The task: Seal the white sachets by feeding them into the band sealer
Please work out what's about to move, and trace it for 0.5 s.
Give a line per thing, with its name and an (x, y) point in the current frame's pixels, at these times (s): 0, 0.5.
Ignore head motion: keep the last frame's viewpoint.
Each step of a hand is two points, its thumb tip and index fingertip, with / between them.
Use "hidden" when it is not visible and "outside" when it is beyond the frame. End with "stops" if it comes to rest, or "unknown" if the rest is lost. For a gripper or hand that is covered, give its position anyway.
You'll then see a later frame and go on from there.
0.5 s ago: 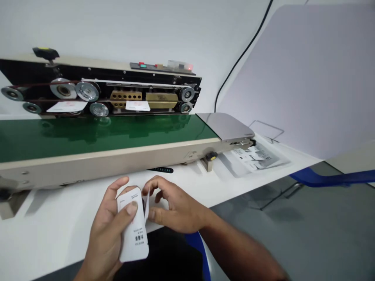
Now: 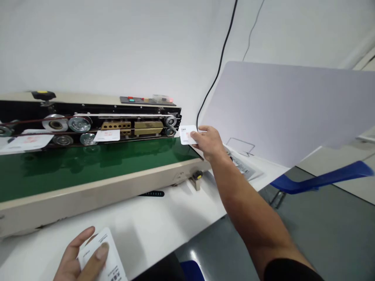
small stack of white sachets: (112, 257) (105, 254)
white sachet: (188, 134) (163, 132)
right hand: (191, 133)/(196, 128) (168, 129)/(174, 128)

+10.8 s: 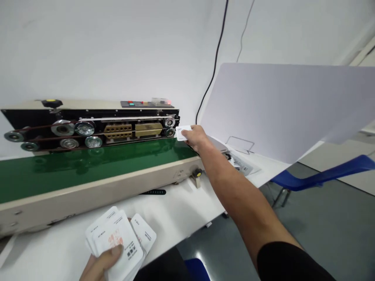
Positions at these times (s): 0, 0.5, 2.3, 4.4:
fanned bunch of white sachets: (122, 239) (114, 241) (115, 240) (105, 241)
white sachet: (183, 133) (156, 139) stops
white sachet: hidden hidden (175, 130) (118, 138)
right hand: (180, 129)/(181, 130) (148, 169)/(156, 151) (179, 130)/(177, 130) (175, 128)/(176, 130)

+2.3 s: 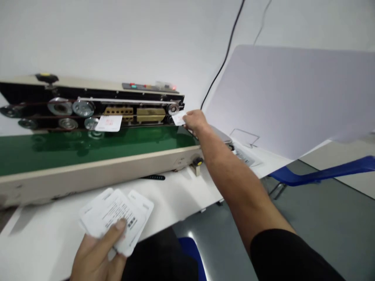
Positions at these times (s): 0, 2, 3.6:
fanned bunch of white sachets: (116, 219) (106, 219) (127, 212)
white sachet: (179, 118) (119, 122) (119, 122)
white sachet: hidden (179, 119) (135, 119)
left hand: (123, 222)/(108, 203) (124, 228)/(108, 208) (127, 205)/(119, 190)
right hand: (183, 118)/(182, 117) (179, 115)/(180, 118) (173, 117)/(178, 114)

